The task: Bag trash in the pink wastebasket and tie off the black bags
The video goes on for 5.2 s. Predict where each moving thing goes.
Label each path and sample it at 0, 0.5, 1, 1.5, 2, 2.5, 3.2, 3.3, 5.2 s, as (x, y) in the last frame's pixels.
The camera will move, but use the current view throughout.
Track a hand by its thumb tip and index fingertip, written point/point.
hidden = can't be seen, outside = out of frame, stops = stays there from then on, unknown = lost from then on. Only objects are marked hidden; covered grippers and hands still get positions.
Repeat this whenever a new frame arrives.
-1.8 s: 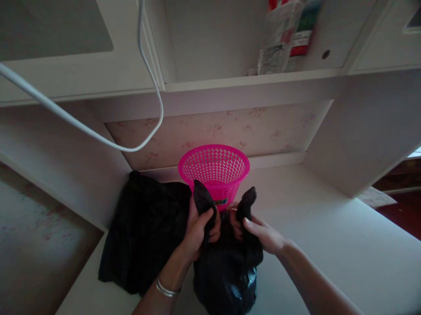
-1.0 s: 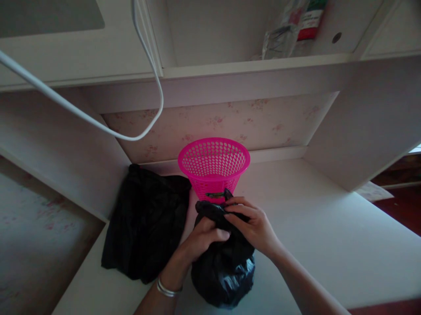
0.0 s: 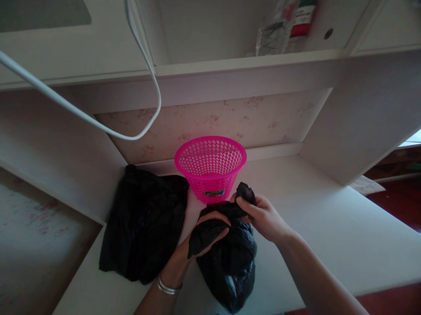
filled black trash bag: (227, 254) (227, 255) (224, 253) (226, 253) (224, 249) (234, 246) (227, 249) (227, 249) hidden
left hand: (231, 228)/(231, 228) (230, 227)/(226, 231) (220, 210)/(220, 209) (226, 232)/(232, 218) (223, 232)/(230, 221) (231, 266)/(235, 265) (228, 218)/(233, 218) (225, 217)/(231, 215) (216, 263)/(217, 262)
right hand: (236, 198)/(235, 210) (243, 197)/(230, 213) (219, 226)/(226, 224) (235, 216)/(233, 220) (229, 223)/(221, 212) (243, 194)/(243, 193) (233, 212)/(229, 201) (238, 214)/(234, 207) unknown

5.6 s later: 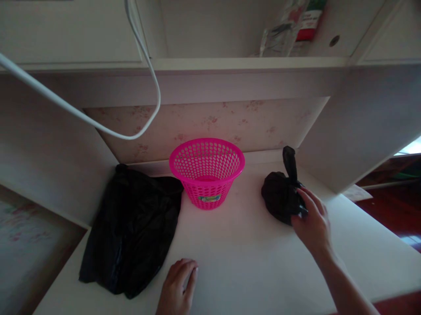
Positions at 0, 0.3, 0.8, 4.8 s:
empty black bin liner: (133, 229) (133, 229) (137, 243) (88, 253)
pink plastic wastebasket: (207, 172) (207, 172) (207, 174) (225, 194)
left hand: (195, 269)/(198, 266) (168, 245)/(167, 234) (138, 248)/(136, 240) (146, 261)/(158, 241)
right hand: (295, 209)/(297, 189) (254, 217)/(251, 203) (224, 186)/(222, 178) (160, 302)/(147, 245)

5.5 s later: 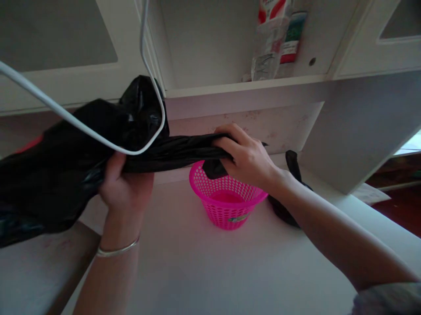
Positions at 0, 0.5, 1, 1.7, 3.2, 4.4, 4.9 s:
empty black bin liner: (109, 153) (183, 166) (214, 172) (232, 187) (236, 263) (232, 230) (231, 234)
pink plastic wastebasket: (227, 197) (227, 197) (227, 197) (219, 202) (209, 226) (233, 247) (232, 249)
right hand: (222, 156)/(208, 149) (245, 140)/(239, 138) (243, 166)/(236, 159) (248, 168)/(245, 163) (266, 199)/(251, 190) (261, 183)/(259, 167) (261, 186)/(255, 182)

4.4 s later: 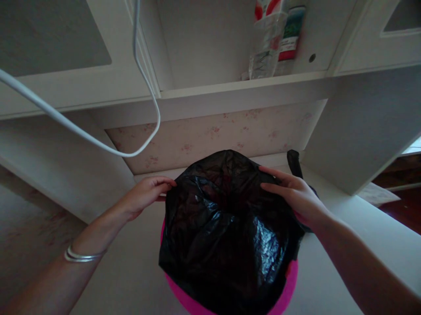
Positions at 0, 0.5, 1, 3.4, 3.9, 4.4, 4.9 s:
pink plastic wastebasket: (228, 249) (228, 251) (228, 250) (234, 241) (228, 240) (224, 235) (224, 238)
left hand: (175, 187)/(179, 187) (181, 179)/(184, 182) (185, 174)/(190, 185) unknown
right hand: (259, 184)/(257, 168) (259, 187)/(254, 183) (257, 182)/(251, 173) (310, 249)/(304, 251) (282, 245)/(273, 243) (309, 303)/(300, 288) (278, 282)/(268, 297)

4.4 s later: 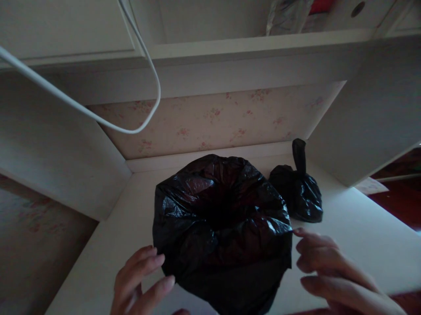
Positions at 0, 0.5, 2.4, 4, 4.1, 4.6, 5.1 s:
empty black bin liner: (222, 227) (222, 231) (212, 214) (214, 213) (216, 210) (209, 214) (202, 218)
pink plastic wastebasket: (222, 229) (222, 233) (212, 217) (214, 217) (215, 215) (209, 217) (202, 221)
left hand: (167, 286)/(170, 281) (169, 278)/(193, 284) (175, 238)/(169, 245) (196, 261)/(197, 245) (212, 278)/(203, 263) (158, 228)/(174, 237) unknown
right hand: (317, 313)/(308, 296) (279, 282)/(269, 300) (247, 255)/(266, 255) outside/(216, 244) outside/(202, 247) (246, 276)/(238, 257) (221, 297)/(211, 270)

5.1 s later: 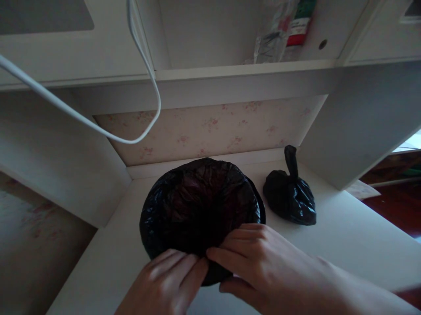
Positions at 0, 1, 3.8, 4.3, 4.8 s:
empty black bin liner: (202, 217) (190, 204) (207, 219) (207, 216) (202, 209)
pink plastic wastebasket: (202, 220) (190, 209) (207, 222) (208, 218) (203, 213)
right hand: (220, 287)/(210, 263) (218, 257)/(219, 238) (256, 262)/(250, 264) (251, 252)/(252, 248) (243, 242)/(246, 245)

